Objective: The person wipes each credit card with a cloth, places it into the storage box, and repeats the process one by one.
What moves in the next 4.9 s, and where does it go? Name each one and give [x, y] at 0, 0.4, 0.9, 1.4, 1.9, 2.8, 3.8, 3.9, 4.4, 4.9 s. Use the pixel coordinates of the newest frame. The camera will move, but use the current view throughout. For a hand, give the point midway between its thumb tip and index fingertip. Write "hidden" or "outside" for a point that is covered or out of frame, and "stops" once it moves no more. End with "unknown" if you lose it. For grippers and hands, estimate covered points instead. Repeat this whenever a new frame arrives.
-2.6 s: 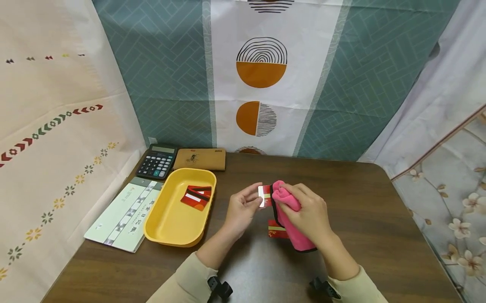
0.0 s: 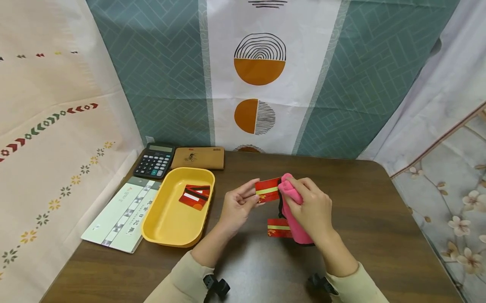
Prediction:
red credit card: [269, 190] [268, 188] [271, 188] [266, 188] [260, 185] [261, 188] [264, 191] [264, 190] [277, 186] [263, 192]
pink cloth with black trim: [295, 210] [295, 211] [284, 220] [305, 214] [305, 214] [293, 215] [282, 217] [280, 217] [280, 219] [281, 215]
left hand: [258, 188] [255, 187] [257, 188] [250, 185] [249, 189] [248, 185] [261, 191] stops
right hand: [281, 188] [281, 189] [271, 200] [294, 190] [296, 190] [281, 192] [267, 194] [266, 196] [269, 194] [271, 191]

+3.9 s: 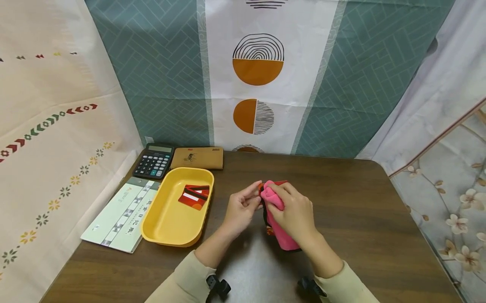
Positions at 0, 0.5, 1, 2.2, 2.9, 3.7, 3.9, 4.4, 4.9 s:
red credit card: [263, 189] [275, 185] [261, 191] [252, 185] [213, 173] [191, 187] [194, 191] stops
pink cloth with black trim: [279, 216] [278, 219] [280, 214] [298, 209] [303, 209] [308, 211] [307, 211] [310, 210] [318, 209]
left hand: [259, 190] [260, 190] [258, 190] [237, 184] [196, 170] [178, 182] [180, 185] [187, 178] [231, 181]
right hand: [265, 196] [267, 194] [270, 190] [288, 185] [293, 186] [299, 186] [300, 186] [303, 185] [313, 182]

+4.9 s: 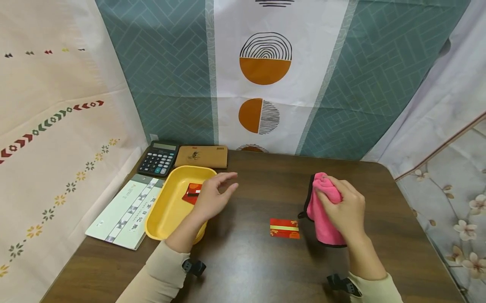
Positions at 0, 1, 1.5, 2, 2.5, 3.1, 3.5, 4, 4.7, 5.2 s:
red credit card: [285, 228] [285, 229] [284, 231] [277, 216] [272, 199] [274, 199] [275, 199] [273, 197] [278, 188] [279, 189]
pink cloth with black trim: [323, 211] [327, 219] [328, 218] [325, 218] [315, 216] [299, 219] [296, 219] [289, 218] [285, 220] [286, 224]
left hand: [236, 181] [279, 227] [278, 229] [268, 210] [260, 195] [266, 193] [268, 194] [269, 194] [267, 194] [262, 190]
right hand: [319, 184] [326, 191] [327, 190] [322, 191] [307, 191] [288, 195] [286, 195] [278, 196] [272, 197] [273, 200]

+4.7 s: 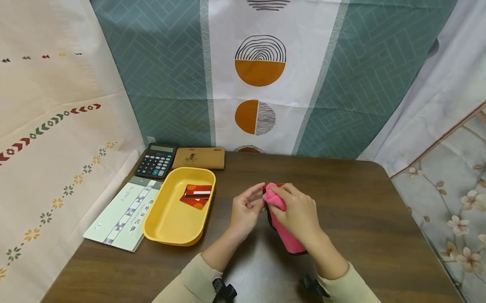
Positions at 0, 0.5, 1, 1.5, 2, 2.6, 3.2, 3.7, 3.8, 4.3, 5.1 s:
red credit card: [272, 186] [273, 187] [265, 192] [265, 191] [266, 190] [265, 188] [261, 190] [259, 193] [260, 193] [262, 197] [264, 195]
pink cloth with black trim: [281, 219] [282, 222] [287, 212] [287, 212] [291, 213] [302, 210] [298, 210] [287, 216] [287, 216] [284, 217] [282, 218]
left hand: [264, 193] [258, 190] [259, 189] [258, 189] [253, 188] [250, 189] [249, 192] [249, 188] [250, 189] [257, 193] [262, 195]
right hand: [268, 196] [269, 199] [274, 189] [276, 188] [280, 188] [292, 185] [290, 186] [276, 193] [276, 192] [272, 194] [269, 195]

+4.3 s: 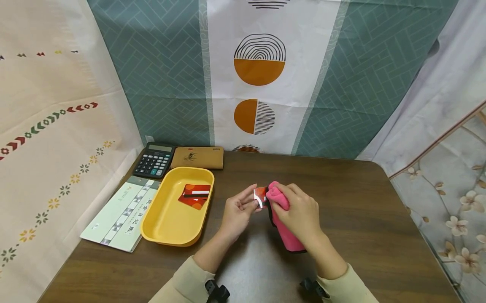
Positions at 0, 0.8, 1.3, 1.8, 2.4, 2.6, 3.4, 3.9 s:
red credit card: [261, 197] [263, 195] [267, 192] [266, 191] [265, 194] [264, 194] [265, 192] [252, 187]
pink cloth with black trim: [283, 217] [281, 218] [282, 224] [290, 217] [286, 214] [280, 216] [294, 213] [297, 213]
left hand: [256, 193] [261, 195] [262, 195] [253, 190] [261, 192] [262, 193] [252, 191] [237, 184]
right hand: [271, 195] [268, 196] [267, 200] [276, 193] [273, 190] [271, 191] [283, 188] [287, 188]

